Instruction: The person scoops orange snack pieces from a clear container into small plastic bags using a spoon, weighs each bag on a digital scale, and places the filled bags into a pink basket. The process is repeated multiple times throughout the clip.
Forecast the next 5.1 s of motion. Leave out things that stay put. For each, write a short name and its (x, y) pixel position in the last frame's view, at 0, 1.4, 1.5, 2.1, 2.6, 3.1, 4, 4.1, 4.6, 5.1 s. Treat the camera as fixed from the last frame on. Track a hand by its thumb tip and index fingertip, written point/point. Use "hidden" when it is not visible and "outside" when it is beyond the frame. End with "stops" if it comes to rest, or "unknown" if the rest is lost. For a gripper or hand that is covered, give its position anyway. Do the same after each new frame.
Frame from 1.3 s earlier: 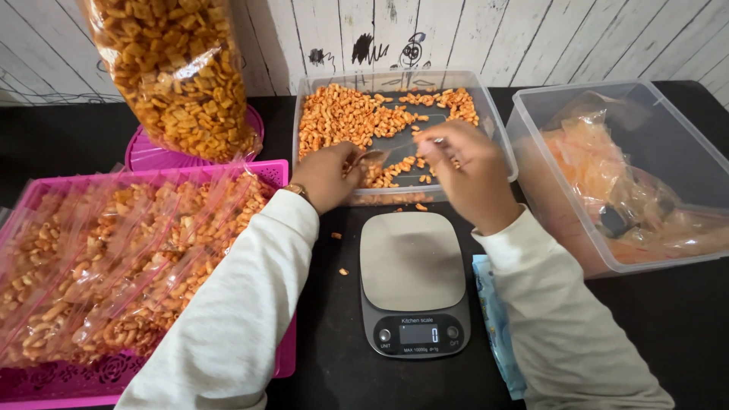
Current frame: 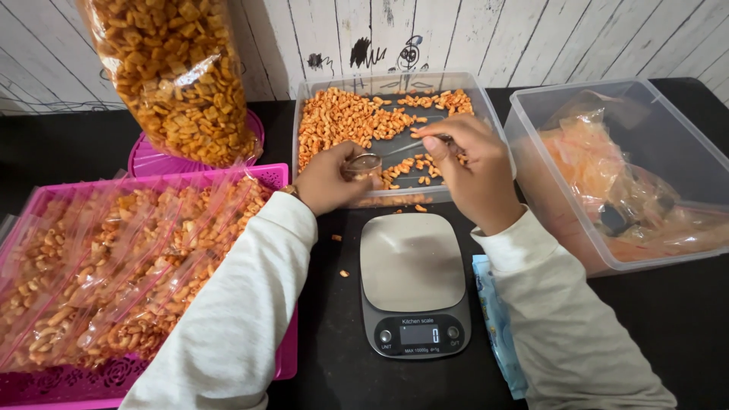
metal spoon: (399, 150) (422, 141) (424, 157) (415, 160) (433, 125) (421, 124) (383, 183) (400, 178) stops
small clear zip bag: (362, 171) (339, 144) (338, 147) (339, 137) (348, 143) (352, 147) (352, 163) (359, 163) (391, 177) (397, 183)
left hand: (375, 184)/(371, 161) (347, 160)/(347, 122) (353, 161)/(348, 119) (354, 143)/(332, 115) (364, 155)/(347, 124) (360, 159)/(355, 128) (354, 141)/(358, 139) (361, 146)/(363, 142) (400, 171)/(396, 154) (403, 161)/(394, 162)
right hand: (429, 134)/(420, 134) (441, 130)/(432, 127) (434, 134)/(427, 134) (453, 137)/(447, 143) (495, 115)/(490, 117) (464, 131)/(455, 128) (374, 229)/(376, 203) (377, 213)/(385, 197) (401, 161)/(399, 161) (414, 166)/(414, 168)

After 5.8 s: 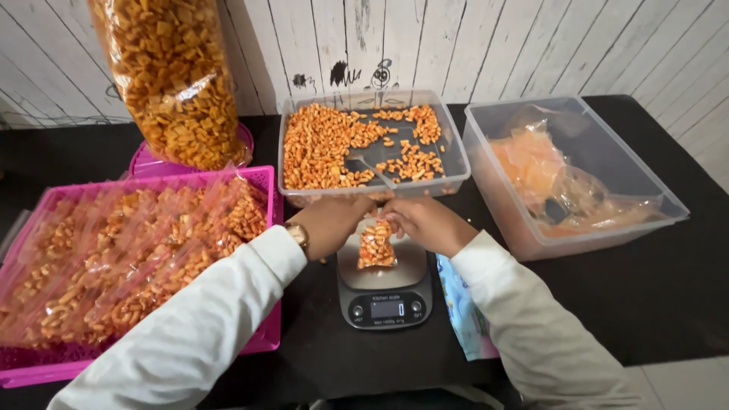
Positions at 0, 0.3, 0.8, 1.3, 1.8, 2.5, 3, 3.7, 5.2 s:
small clear zip bag: (376, 241) (372, 249) (372, 249) (373, 243) (380, 240) (207, 264) (237, 272) (251, 243) hidden
left hand: (363, 223)/(370, 217) (340, 226)/(355, 208) (338, 244)/(345, 211) (355, 226)/(357, 205) (385, 236)/(382, 215) (205, 247)/(201, 247) (220, 269)/(236, 261) (234, 251)/(243, 237) (494, 212)/(501, 186)
right hand: (388, 214)/(384, 217) (401, 220)/(390, 200) (414, 222)/(401, 203) (403, 225)/(396, 212) (381, 226)/(380, 222) (420, 207)/(413, 206) (421, 205)/(417, 208) (421, 207)/(417, 205) (570, 162)/(562, 161)

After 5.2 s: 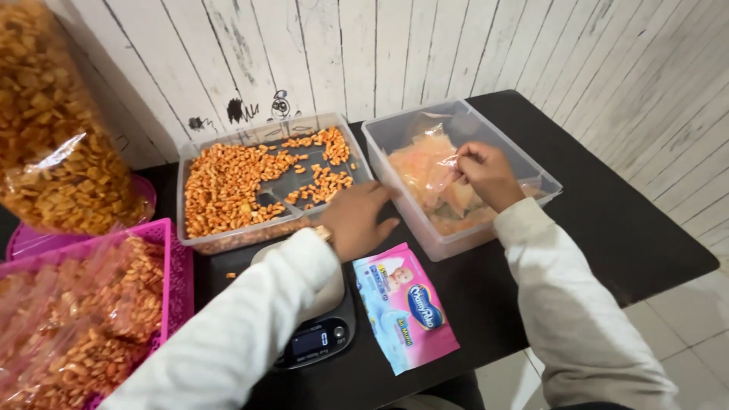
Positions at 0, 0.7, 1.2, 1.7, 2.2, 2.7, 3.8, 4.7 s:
small clear zip bag: (448, 166) (461, 164) (475, 146) (337, 165) (266, 194) (262, 199) (253, 183) (259, 202)
left hand: (395, 222)/(398, 196) (433, 190)/(441, 163) (443, 195)/(437, 133) (330, 177)/(333, 168) (262, 195)/(258, 194) (261, 207)/(252, 201) (244, 194)/(212, 149) (272, 214)/(263, 185)
right hand: (459, 162)/(453, 161) (469, 151)/(463, 155) (502, 124)/(495, 122) (340, 167)/(336, 146) (273, 184)/(266, 176) (274, 199)/(263, 196) (282, 188)/(280, 171) (272, 191)/(269, 189)

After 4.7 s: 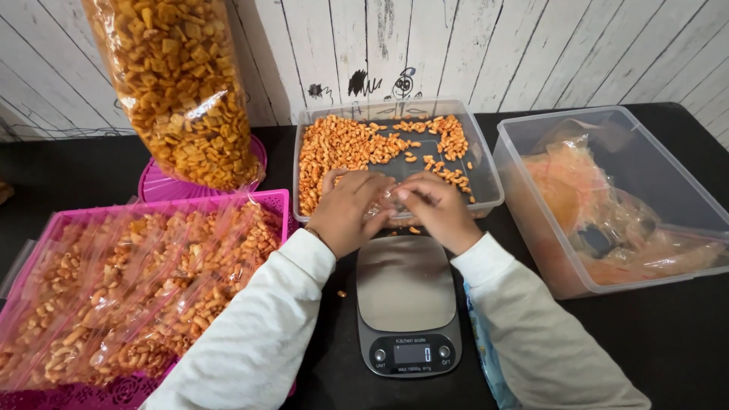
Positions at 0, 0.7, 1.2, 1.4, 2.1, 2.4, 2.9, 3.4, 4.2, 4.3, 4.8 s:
metal spoon: hidden (392, 186) (392, 196) (400, 191) (403, 168) (390, 185) (384, 190) (427, 167) (403, 199) (403, 199) (403, 194)
small clear zip bag: (383, 200) (352, 180) (351, 178) (351, 175) (353, 183) (356, 185) (361, 196) (323, 161) (329, 170) (329, 170) (335, 172)
left hand: (393, 216)/(392, 183) (358, 181)/(352, 163) (361, 178)/(350, 165) (359, 178)/(347, 162) (363, 185)/(347, 166) (361, 184)/(343, 167) (379, 215)/(351, 166) (333, 166)/(309, 133) (350, 184)/(319, 150) (351, 182)/(321, 152) (358, 175)/(322, 148)
right hand: (400, 192)/(396, 188) (417, 186)/(403, 184) (423, 180)/(407, 187) (434, 177)/(419, 181) (440, 169)/(429, 167) (398, 191)/(399, 185) (395, 196)/(394, 187) (443, 159)/(437, 157) (408, 190)/(404, 193) (409, 190)/(405, 192) (422, 181)/(417, 185)

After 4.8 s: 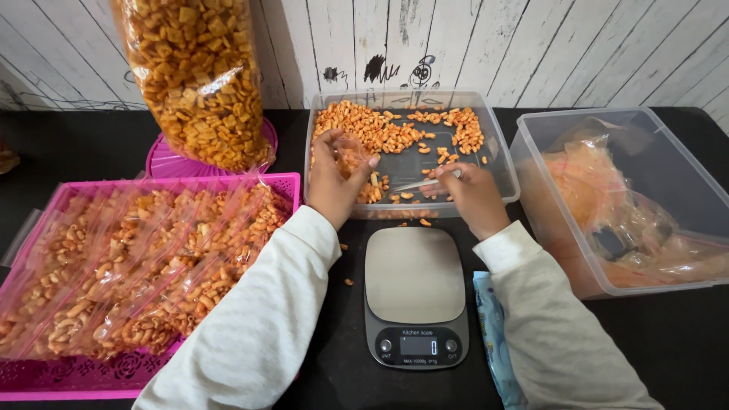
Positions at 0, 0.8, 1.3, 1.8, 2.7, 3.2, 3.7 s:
metal spoon: (417, 183) (436, 149) (404, 168) (399, 169) (414, 179) (409, 172) (476, 172)
small clear zip bag: (350, 157) (359, 169) (363, 171) (361, 168) (377, 188) (372, 183) (355, 162)
left hand: (373, 161)/(338, 132) (378, 179)/(354, 154) (378, 180)/(357, 159) (368, 170)/(364, 142) (398, 195)/(403, 173) (381, 196)/(385, 175) (368, 184)/(345, 126)
right hand: (439, 172)/(433, 175) (461, 142)/(468, 143) (413, 183)/(423, 181) (421, 185)/(419, 183) (433, 174)/(429, 177) (436, 161)/(441, 154) (492, 145)/(492, 145)

